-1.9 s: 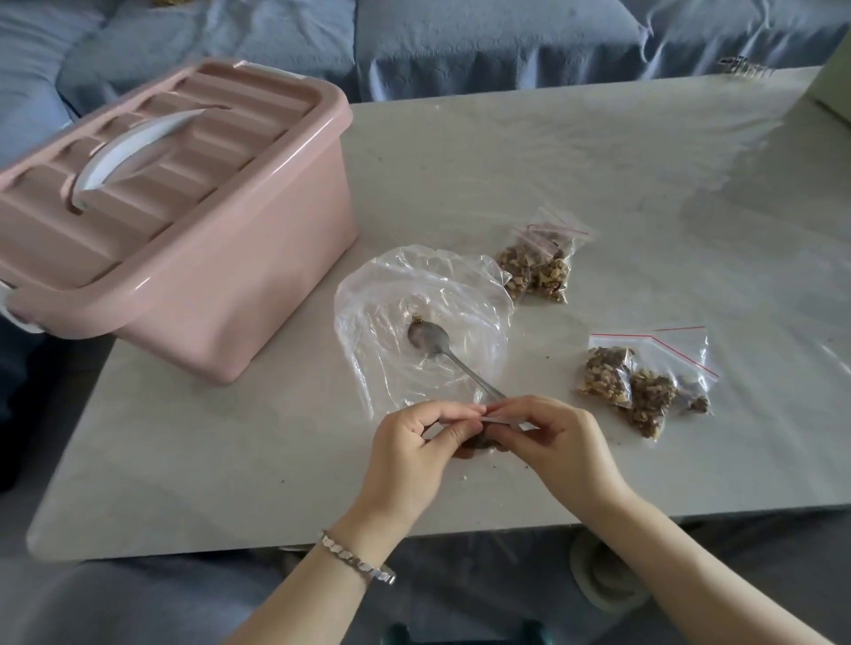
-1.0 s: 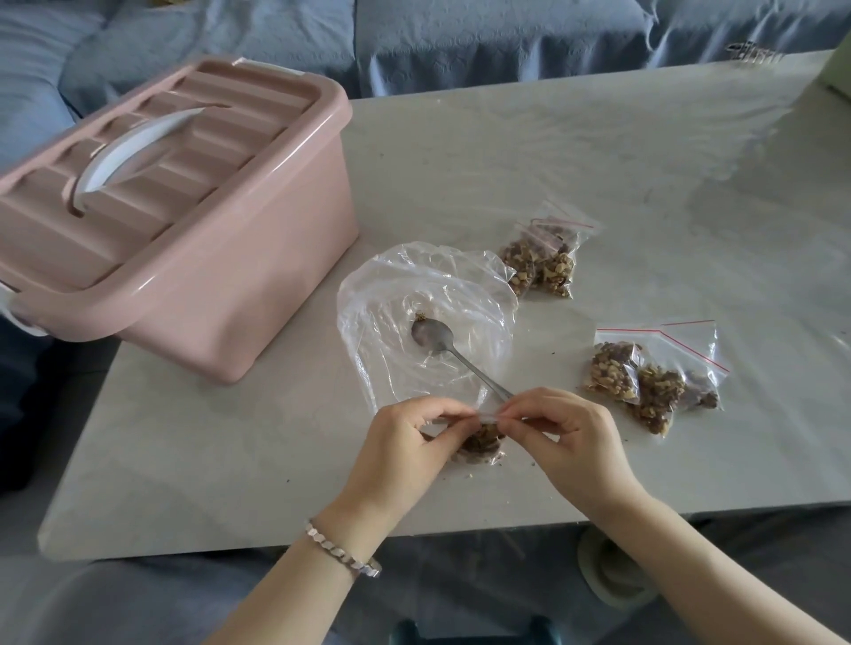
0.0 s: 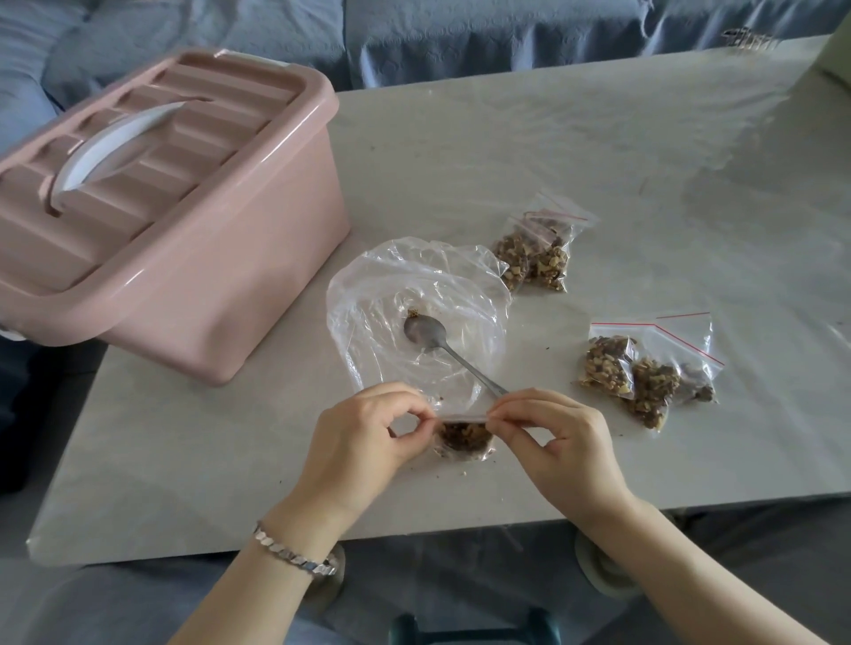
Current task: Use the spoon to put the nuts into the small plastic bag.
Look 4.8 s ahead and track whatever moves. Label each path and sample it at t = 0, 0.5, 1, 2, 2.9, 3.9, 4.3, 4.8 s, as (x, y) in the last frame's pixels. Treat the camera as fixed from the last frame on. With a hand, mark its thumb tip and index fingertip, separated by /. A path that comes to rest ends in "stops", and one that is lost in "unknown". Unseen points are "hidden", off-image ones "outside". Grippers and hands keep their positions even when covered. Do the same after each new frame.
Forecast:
small zip bag of nuts: (465, 436) (471, 445) (583, 352) (575, 346) stops
small zip bag of nuts: (521, 247) (521, 247) (521, 247) (521, 254) (480, 415) (483, 428) stops
left hand: (437, 422)/(437, 405) (448, 413)/(435, 418) (480, 387)/(479, 381) (429, 407)/(428, 415) (469, 413)/(479, 388) (472, 407)/(475, 393) (493, 421)/(495, 407) (488, 417)/(500, 409)
right hand: (493, 419)/(490, 420) (487, 426)/(480, 427) (604, 334)/(602, 323) (536, 257)/(531, 256) (490, 408)/(481, 399) (487, 409)/(491, 408) (488, 418)/(487, 415) (495, 418)/(498, 417)

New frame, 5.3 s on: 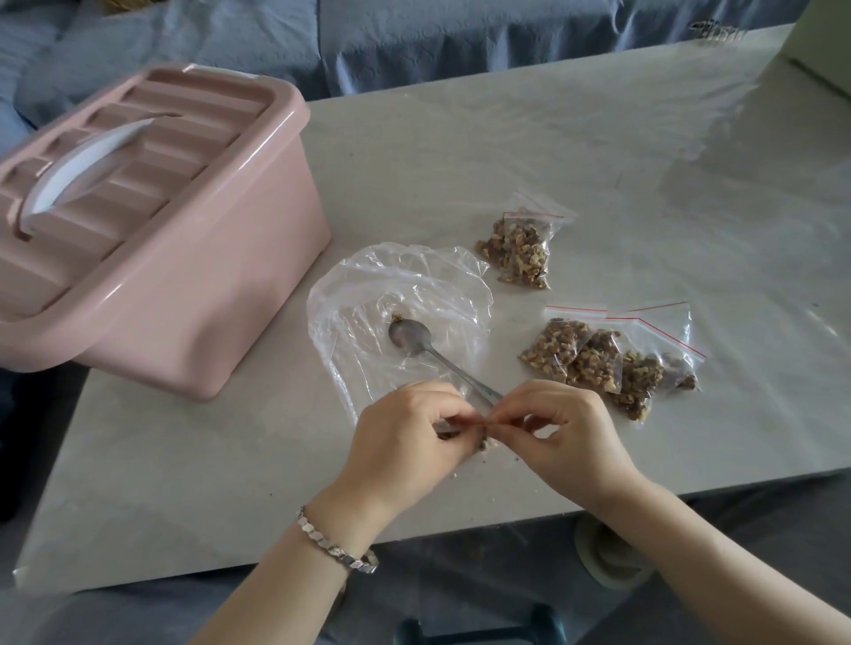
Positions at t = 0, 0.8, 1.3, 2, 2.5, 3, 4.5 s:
small zip bag of nuts: (472, 436) (466, 446) (465, 446) (473, 445) (465, 449) (519, 377) hidden
small zip bag of nuts: (527, 253) (527, 253) (527, 253) (527, 253) (527, 253) (527, 253) (490, 380)
left hand: (490, 428)/(489, 431) (429, 438)/(436, 442) (447, 436)/(449, 438) (445, 444)/(444, 443) (432, 438)/(433, 432) (454, 355)/(466, 356) (463, 397)/(447, 343)
right hand: (485, 426)/(482, 426) (496, 431)/(495, 432) (445, 435)/(444, 434) (445, 445)/(445, 448) (479, 443)/(488, 446) (526, 353)/(539, 356) (490, 363)/(500, 354)

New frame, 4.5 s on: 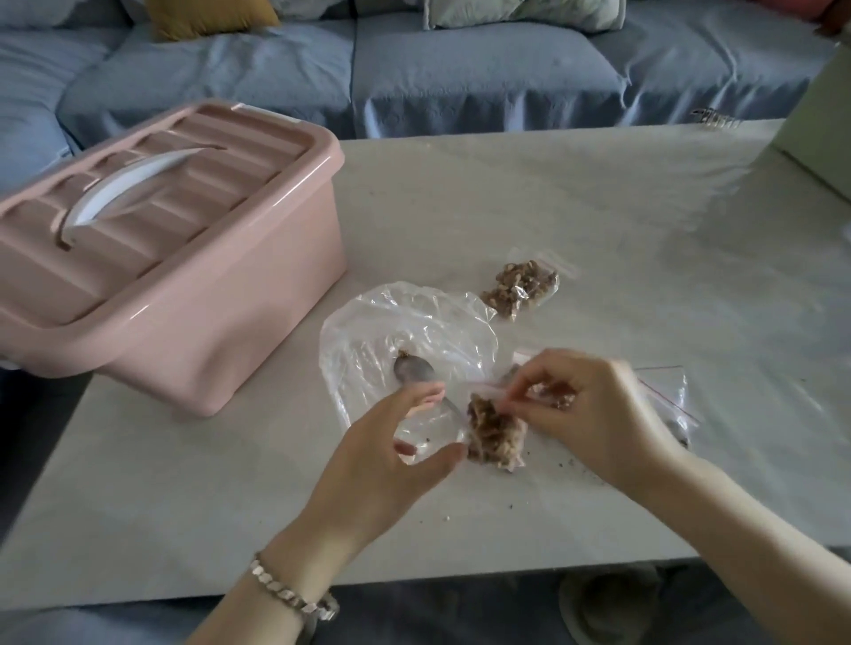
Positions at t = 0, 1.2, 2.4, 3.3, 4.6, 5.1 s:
small zip bag of nuts: (495, 428) (465, 467) (463, 483) (575, 442) stops
small zip bag of nuts: (512, 290) (512, 290) (512, 290) (512, 290) (480, 468) (464, 482)
left hand: (466, 442)/(455, 387) (455, 457)/(465, 452) (429, 470)/(437, 454) (440, 424)/(452, 417) (470, 467)/(479, 443) (449, 462)/(460, 457)
right hand: (495, 411)/(506, 404) (481, 460)/(487, 458) (487, 470)/(488, 473) (577, 318)/(567, 302) (484, 469)/(486, 450) (451, 486)/(447, 466)

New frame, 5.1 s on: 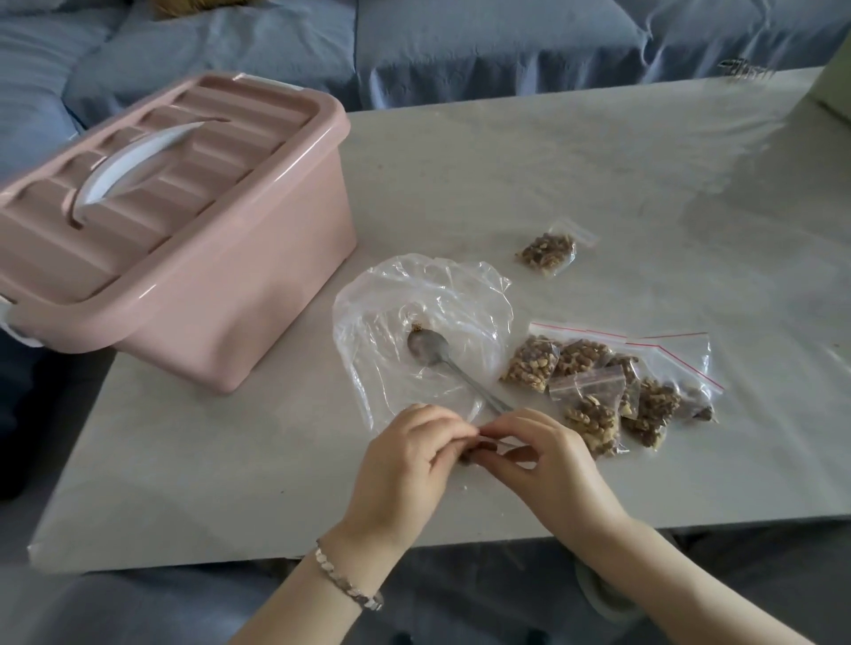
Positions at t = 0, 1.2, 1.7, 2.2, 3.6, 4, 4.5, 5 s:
small zip bag of nuts: (481, 450) (462, 457) (469, 461) (478, 462) (520, 378) stops
small zip bag of nuts: (551, 250) (551, 250) (551, 250) (551, 250) (548, 254) (562, 244) (475, 426) (458, 444)
left hand: (466, 431)/(477, 426) (462, 440)/(468, 431) (483, 441)/(492, 441) (462, 448)/(469, 445) (464, 336)/(472, 337) (471, 336)/(483, 327) (457, 416)/(474, 408) (464, 434)/(462, 419)
right hand: (469, 455)/(463, 435) (482, 439)/(486, 440) (485, 442)/(480, 442) (501, 445)/(496, 447) (565, 233)/(585, 241) (565, 239)/(565, 233) (484, 422)/(481, 414) (462, 435)/(462, 425)

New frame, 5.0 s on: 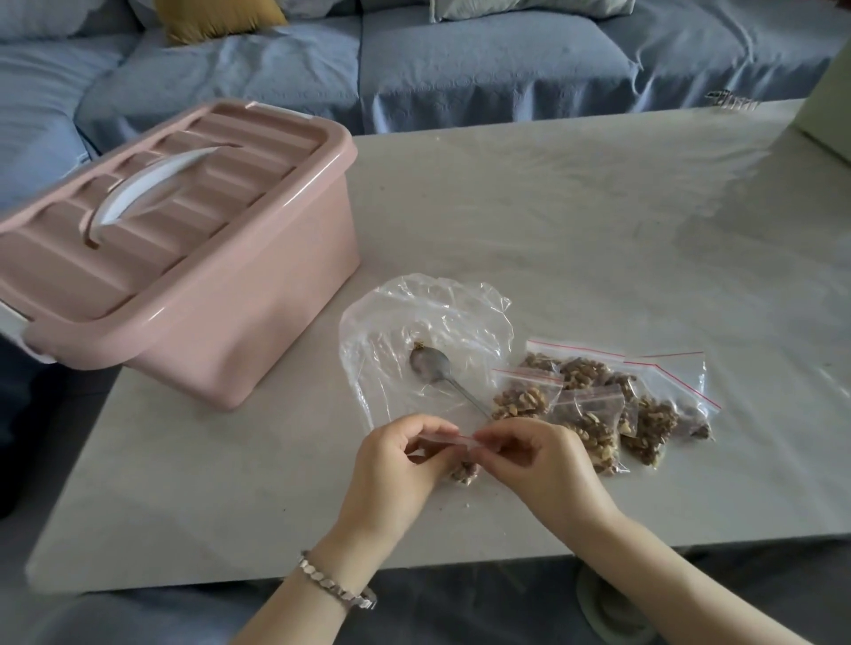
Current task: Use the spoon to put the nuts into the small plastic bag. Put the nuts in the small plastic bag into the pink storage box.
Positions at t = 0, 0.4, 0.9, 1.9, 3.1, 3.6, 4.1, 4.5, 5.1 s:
pink storage box: (223, 293) (223, 293) (223, 293) (223, 293) (223, 293) (223, 293) (224, 307) (306, 319) (331, 330)
pink lid with white handle: (165, 206) (165, 206) (165, 206) (165, 206) (165, 206) (165, 206) (171, 204) (264, 212) (293, 217)
small zip bag of nuts: (461, 461) (456, 455) (462, 456) (468, 463) (479, 477) (489, 465) stops
left hand: (466, 451)/(465, 437) (456, 450)/(458, 435) (454, 450)/(460, 435) (481, 459)/(476, 457) (443, 430)/(448, 430) (153, 259)/(129, 232) (48, 289)/(15, 280) (87, 246)/(110, 248) (76, 255)/(113, 252)
right hand: (465, 452)/(465, 442) (463, 445)/(468, 450) (469, 448)/(478, 450) (474, 459)/(475, 458) (486, 436)/(481, 437) (362, 207)/(360, 190) (334, 263)/(293, 229) (369, 170)/(379, 142) (477, 171)/(465, 194)

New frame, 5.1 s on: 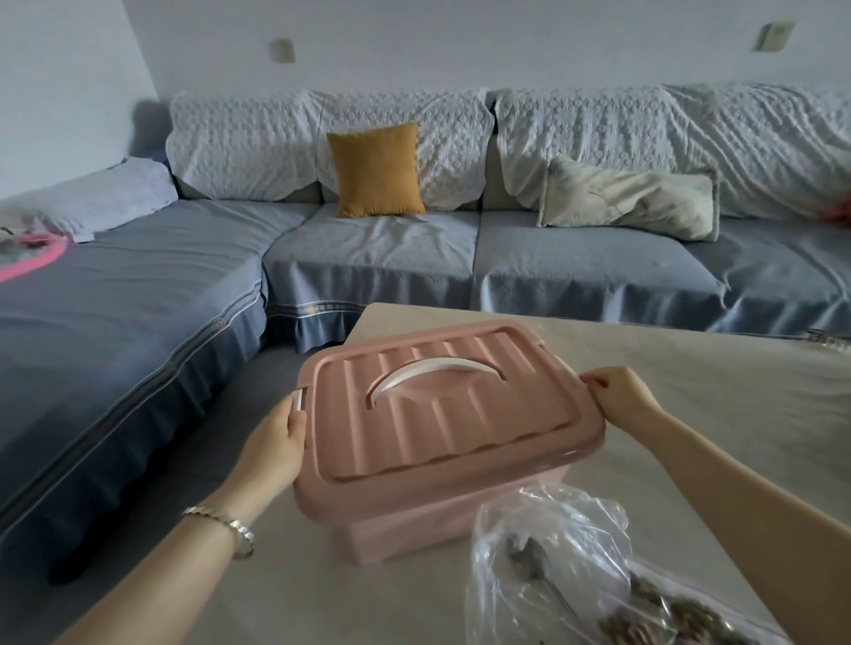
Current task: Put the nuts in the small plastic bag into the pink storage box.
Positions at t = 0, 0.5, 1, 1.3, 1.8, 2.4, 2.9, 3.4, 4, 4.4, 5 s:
pink storage box: (452, 503) (444, 501) (451, 498) (448, 458) (446, 447) (440, 439) stops
pink lid with white handle: (445, 403) (447, 400) (455, 390) (510, 330) (728, 419) (669, 439) stops
small zip bag of nuts: outside outside outside outside outside outside outside outside (473, 378) (420, 419) (406, 422)
small zip bag of nuts: (634, 631) (634, 631) (634, 631) (634, 631) (634, 631) (634, 631) outside outside (404, 392) (382, 428) (367, 450)
left hand: (297, 406)/(314, 403) (282, 423)/(290, 406) (300, 431)/(285, 413) (297, 431)/(308, 433) (461, 488)/(417, 498) (619, 614)/(628, 568) outside/(619, 638) outside (423, 361)/(431, 363) (377, 398)/(383, 405) (357, 415)/(394, 414)
right hand: (593, 388)/(580, 404) (495, 505)/(484, 454) (505, 477)/(491, 433) (538, 413)/(533, 363) (686, 457)/(698, 436) (694, 600)/(688, 564) outside outside (461, 359)/(474, 362) (424, 410)/(428, 406) (418, 404)/(417, 400)

